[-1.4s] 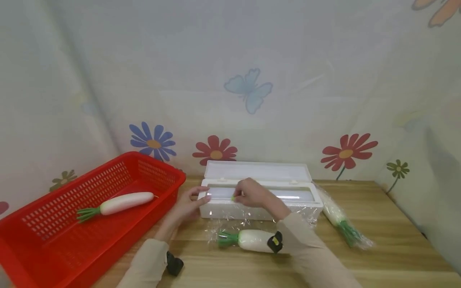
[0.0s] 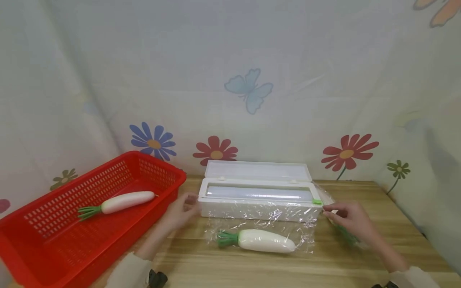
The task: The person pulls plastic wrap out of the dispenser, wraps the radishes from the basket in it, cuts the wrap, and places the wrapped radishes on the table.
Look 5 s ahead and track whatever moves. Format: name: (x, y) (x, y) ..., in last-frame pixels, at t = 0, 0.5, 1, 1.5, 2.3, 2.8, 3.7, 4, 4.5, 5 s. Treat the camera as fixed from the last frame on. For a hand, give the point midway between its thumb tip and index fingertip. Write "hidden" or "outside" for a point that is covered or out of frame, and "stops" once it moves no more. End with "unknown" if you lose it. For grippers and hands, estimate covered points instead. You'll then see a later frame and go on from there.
white radish with green stalks: (258, 240) (258, 240) (259, 244) (258, 247) (258, 256) (258, 253) (257, 245) (256, 249) (256, 246) (255, 245)
clear plastic wrap sheet: (261, 226) (260, 228) (260, 234) (259, 240) (261, 257) (260, 261) (258, 248) (259, 254) (258, 248) (257, 248)
left hand: (197, 200) (213, 212) (213, 220) (209, 222) (211, 231) (212, 245) (213, 241) stops
right hand: (315, 210) (298, 221) (298, 231) (299, 228) (301, 235) (298, 257) (294, 247) (296, 244) (295, 244) (292, 248)

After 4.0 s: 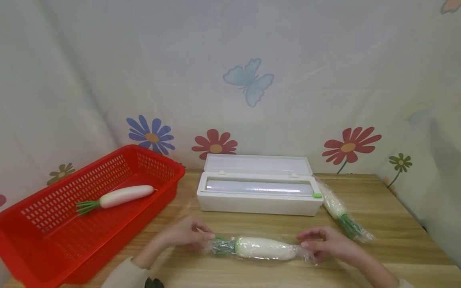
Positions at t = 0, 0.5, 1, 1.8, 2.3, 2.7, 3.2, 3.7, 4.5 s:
left hand: (210, 235) (210, 233) (210, 235) (207, 240) (208, 238) (209, 237) (209, 235) (199, 202) (205, 184)
right hand: (296, 239) (295, 238) (292, 243) (296, 244) (296, 244) (297, 243) (298, 243) (278, 236) (255, 242)

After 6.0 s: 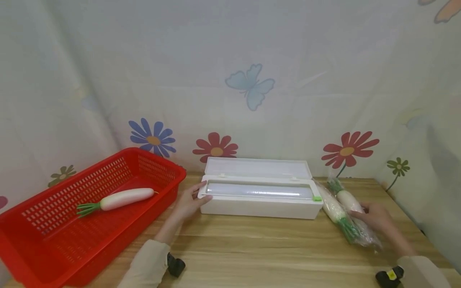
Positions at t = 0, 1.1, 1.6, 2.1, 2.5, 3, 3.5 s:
clear plastic wrap sheet: hidden hidden (260, 194) (258, 188) (259, 191) (259, 176) (260, 158)
left hand: (206, 187) (215, 188) (219, 190) (214, 182) (217, 185) (209, 160) (203, 128)
right hand: (345, 207) (297, 192) (293, 196) (293, 186) (292, 190) (298, 165) (310, 130)

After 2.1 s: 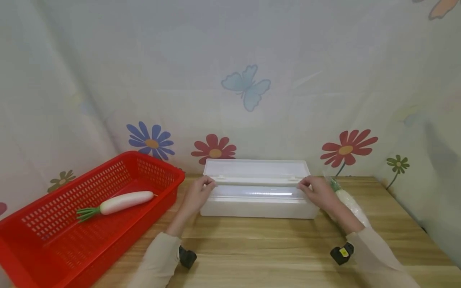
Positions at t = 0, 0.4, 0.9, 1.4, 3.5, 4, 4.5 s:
clear plastic wrap sheet: (257, 189) (258, 191) (258, 176) (258, 158) (263, 248) stops
left hand: (213, 183) (216, 186) (208, 162) (200, 130) outside outside outside
right hand: (292, 186) (291, 190) (296, 165) (308, 129) unknown

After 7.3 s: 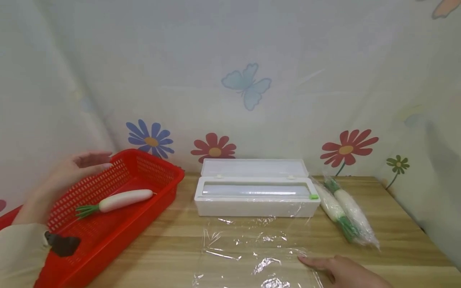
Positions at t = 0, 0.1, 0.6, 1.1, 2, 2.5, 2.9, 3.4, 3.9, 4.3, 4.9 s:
white radish with green stalks: (117, 201) (117, 201) (120, 200) (121, 199) (111, 152) (176, 190) (233, 230) (256, 249) (255, 256) stops
left hand: (109, 161) (112, 164) (120, 191) (118, 199) (110, 157) (171, 192) (227, 229) (250, 248) (249, 254) (248, 252) (208, 255)

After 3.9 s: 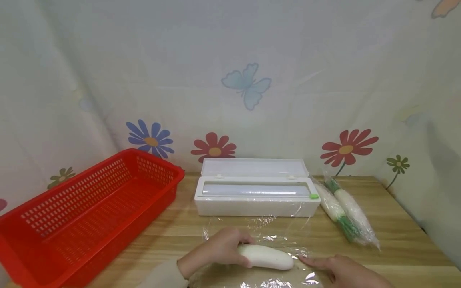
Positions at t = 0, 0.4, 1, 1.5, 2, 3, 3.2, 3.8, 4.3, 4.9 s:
white radish with green stalks: (255, 255) (255, 255) (254, 256) (254, 256) (254, 256) (254, 255) (255, 250) (254, 240) stops
clear plastic wrap sheet: (259, 241) (259, 241) (259, 241) (259, 241) (259, 241) (257, 238) (256, 234) (255, 226) stops
left hand: (249, 253) (248, 251) (209, 255) (201, 268) (204, 263) (199, 253) (199, 245) (205, 217) (209, 213) (211, 208)
right hand: (298, 268) (299, 268) (299, 268) (298, 268) (303, 269) (306, 264) (305, 241) (298, 217) (295, 213) (296, 210)

